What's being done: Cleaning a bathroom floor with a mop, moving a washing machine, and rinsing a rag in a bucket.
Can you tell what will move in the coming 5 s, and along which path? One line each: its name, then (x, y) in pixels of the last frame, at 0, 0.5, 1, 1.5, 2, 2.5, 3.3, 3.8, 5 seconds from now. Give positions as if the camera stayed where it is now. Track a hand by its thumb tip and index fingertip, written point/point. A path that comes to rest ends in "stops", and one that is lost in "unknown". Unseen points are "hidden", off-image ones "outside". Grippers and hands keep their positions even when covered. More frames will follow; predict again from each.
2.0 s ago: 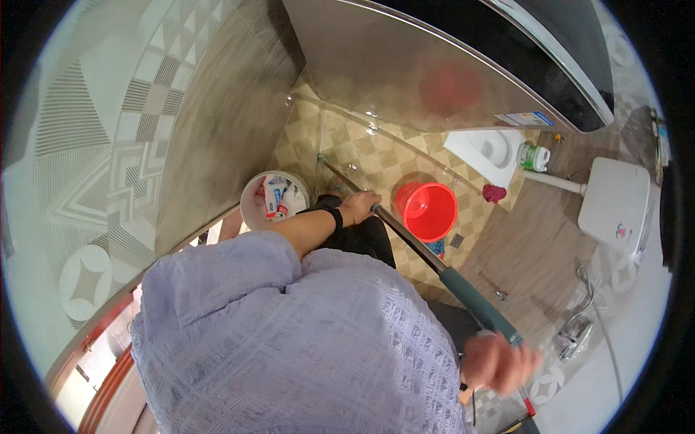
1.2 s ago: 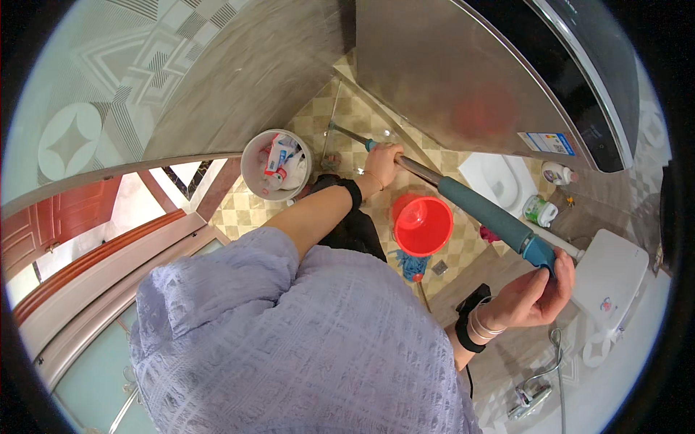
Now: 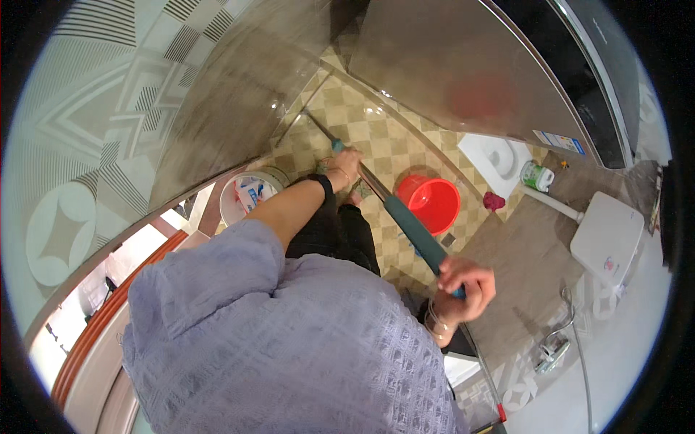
teal-handled floor squeegee: (369, 180) (415, 233) (420, 237) (446, 256) (456, 256) (444, 243) (439, 256) (430, 252) (442, 256)
left hand: (356, 166)/(358, 160) (401, 219)/(406, 220) (405, 219)/(406, 217) (421, 231)/(424, 229) (436, 231)/(439, 227) (423, 215)/(425, 214) (419, 230)/(421, 229) (411, 226)/(409, 224) (432, 230)/(430, 229)
right hand: (475, 277)/(462, 279) (510, 367)/(497, 367) (497, 328)/(491, 325) (504, 343)/(502, 340) (497, 342)/(495, 339) (484, 336)/(481, 334) (477, 347)/(475, 347) (465, 342)/(461, 341) (468, 345)/(465, 345)

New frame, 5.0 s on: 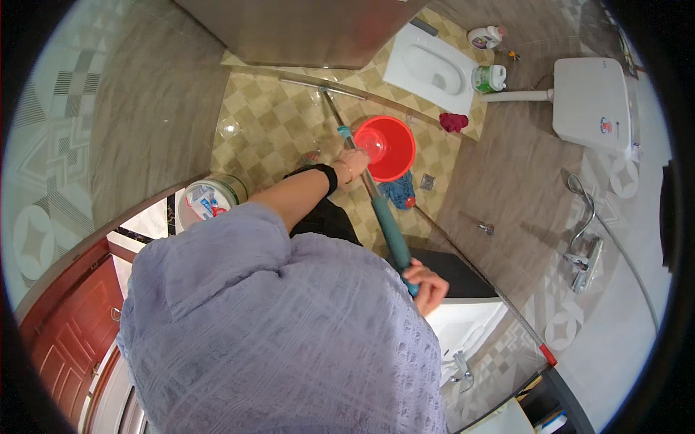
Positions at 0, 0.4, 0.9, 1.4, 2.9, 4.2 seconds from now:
teal-handled floor squeegee: (367, 180) (380, 180) (376, 195) (365, 169) stops
left hand: (363, 164)/(363, 165) (372, 166)/(372, 166) (362, 185)/(363, 186) (357, 153)/(358, 155) stops
right hand: (432, 276)/(427, 277) (455, 278)/(450, 278) (491, 277)/(484, 278) (438, 255)/(430, 258) (475, 234)/(465, 238) (478, 234)/(470, 235)

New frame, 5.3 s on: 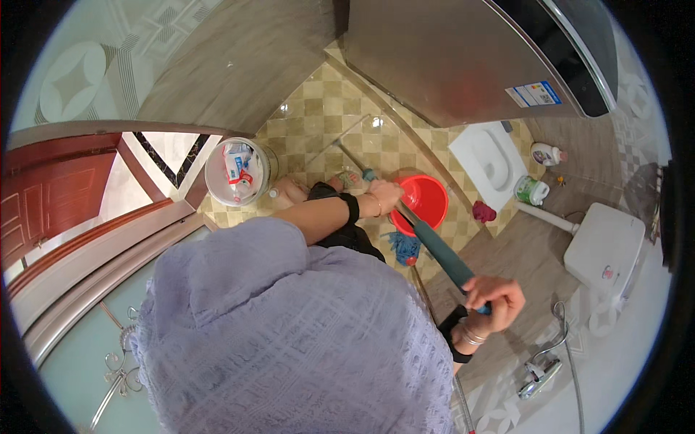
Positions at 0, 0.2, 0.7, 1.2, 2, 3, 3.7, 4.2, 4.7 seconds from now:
teal-handled floor squeegee: (405, 212) (385, 188) (405, 230) (415, 211) (218, 58) (212, 37) stops
silver top-loading washing machine: (467, 56) (467, 56) (467, 56) (467, 56) (467, 56) outside outside outside outside
dark glass washing machine lid: (595, 38) (595, 38) (595, 38) (595, 38) (595, 38) hidden outside outside outside
left hand: (393, 198)/(394, 196) (373, 182)/(374, 174) (391, 209)/(391, 206) (404, 203)/(404, 188) (240, 74)/(224, 81) outside outside outside outside
right hand: (497, 291)/(487, 298) (489, 264)/(481, 271) (487, 299)/(475, 303) (548, 337)/(564, 323) (600, 179)/(602, 175) unknown

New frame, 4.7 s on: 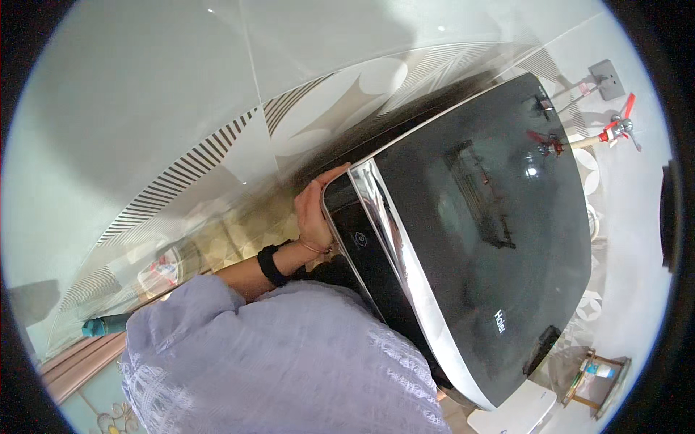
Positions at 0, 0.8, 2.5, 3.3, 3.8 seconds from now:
silver top-loading washing machine: (462, 239) (449, 210) (431, 218) (441, 217) (448, 211)
dark glass washing machine lid: (483, 228) (537, 317) (507, 264) (503, 236) (507, 231)
left hand: (315, 184)/(339, 171) (300, 149)/(297, 136) (291, 166)/(279, 152) (309, 191)/(292, 173) (320, 139)/(317, 126)
right hand: (459, 375)/(458, 366) (455, 369)/(459, 359) (439, 377)/(445, 379) (458, 379)/(460, 379) (455, 366)/(467, 372)

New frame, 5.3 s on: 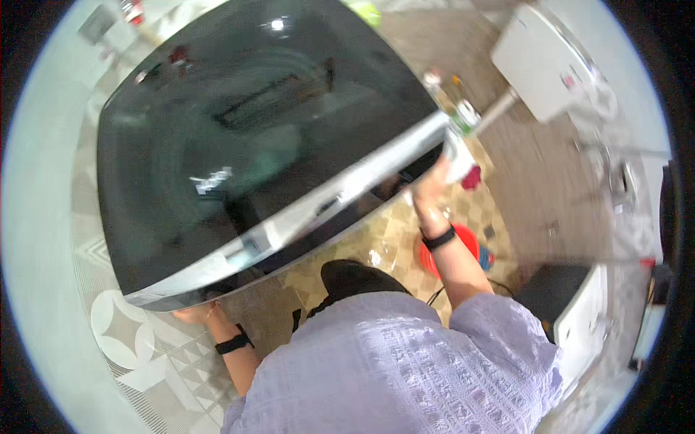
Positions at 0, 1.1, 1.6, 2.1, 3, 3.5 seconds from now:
dark glass washing machine lid: (255, 130) (217, 120) stops
left hand: (173, 299)/(172, 293) (367, 257)/(300, 269) (400, 233)/(382, 224) (214, 357)/(189, 369) (244, 335)/(214, 337) (326, 305)/(292, 323)
right hand: (430, 159)/(439, 151) (468, 244)/(467, 246) (466, 256)/(465, 258) (444, 244)/(443, 246) (461, 276)/(459, 276) (475, 286)/(473, 286)

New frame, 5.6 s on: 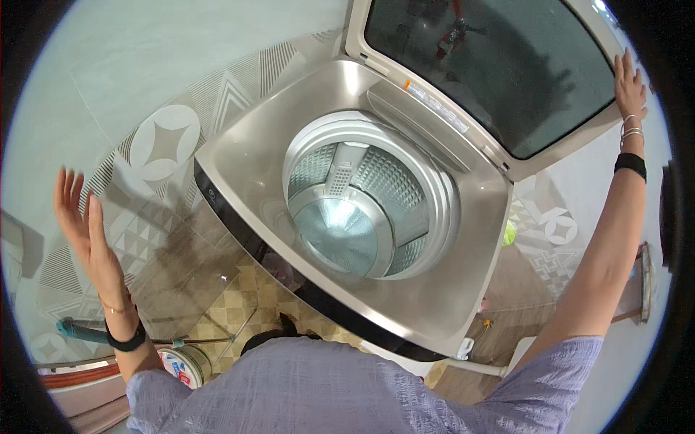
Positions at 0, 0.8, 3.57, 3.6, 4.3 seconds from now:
red plastic bucket: hidden hidden (325, 395) (325, 387) (369, 402)
left hand: (92, 197)/(65, 168) (83, 300)/(64, 280) (337, 387)/(341, 385) (336, 385)/(340, 382) (354, 392)/(351, 387)

